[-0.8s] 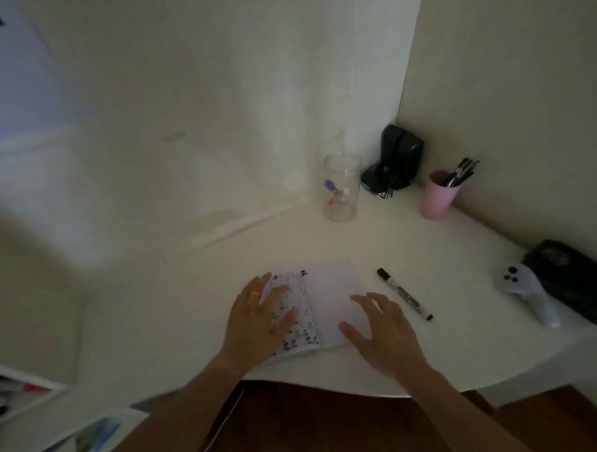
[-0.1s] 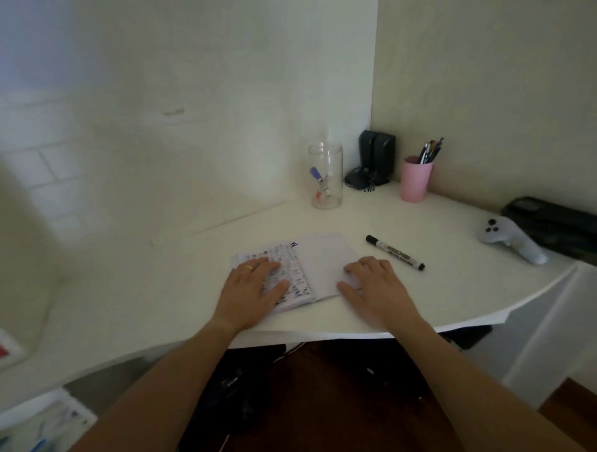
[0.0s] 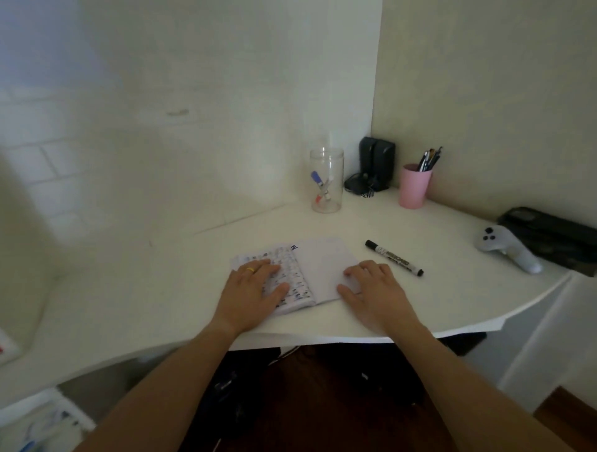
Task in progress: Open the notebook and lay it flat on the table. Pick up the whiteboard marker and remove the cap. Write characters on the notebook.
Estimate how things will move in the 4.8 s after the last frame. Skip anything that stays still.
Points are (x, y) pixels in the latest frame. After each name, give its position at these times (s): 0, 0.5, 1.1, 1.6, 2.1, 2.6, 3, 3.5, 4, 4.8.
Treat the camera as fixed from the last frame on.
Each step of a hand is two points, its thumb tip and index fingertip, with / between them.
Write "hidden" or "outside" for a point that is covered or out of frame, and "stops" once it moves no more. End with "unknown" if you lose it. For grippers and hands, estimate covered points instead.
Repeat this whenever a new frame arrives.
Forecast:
black-and-white whiteboard marker: (397, 260) (397, 260) (315, 215) (309, 214) (314, 205) (336, 202) (330, 218) (327, 225) stops
black marker cap: (371, 245) (371, 245) (298, 208) (284, 231) (297, 229) (278, 222) (281, 236) (284, 241) stops
left hand: (285, 284)/(277, 267) (285, 281)/(280, 265) (287, 224)/(286, 215) (288, 226)/(286, 226) (288, 215)/(284, 235) (270, 213)/(272, 231) (286, 248)/(289, 236) (285, 251)/(280, 244) stops
right hand: (342, 285)/(347, 274) (379, 262)/(382, 242) (316, 217)/(311, 210) (306, 214)/(303, 212) (304, 206)/(295, 216) (327, 198)/(318, 205) (311, 225)/(308, 227) (308, 234)/(306, 236) stops

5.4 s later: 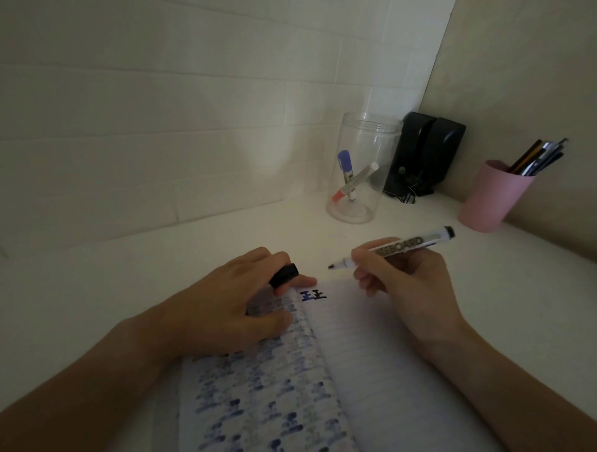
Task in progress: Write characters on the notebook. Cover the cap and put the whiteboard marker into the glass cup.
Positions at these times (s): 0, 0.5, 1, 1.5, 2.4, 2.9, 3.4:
black-and-white whiteboard marker: (396, 248) (378, 255) (356, 266) (361, 269) (355, 288) (422, 97) (374, 183)
black marker cap: (284, 275) (283, 262) (287, 267) (292, 272) (336, 241) (469, 46) (381, 148)
left hand: (294, 311)/(277, 299) (287, 264)/(288, 275) (293, 271)/(294, 270) (300, 273)/(302, 275) (284, 256)/(291, 229) (280, 260)/(287, 242) (281, 263)/(285, 244)
right hand: (355, 258)/(354, 259) (368, 251)/(360, 248) (347, 266)/(338, 262) (360, 271)/(340, 255) (351, 273)/(341, 240) (424, 98)/(480, 48) (391, 114)/(390, 118)

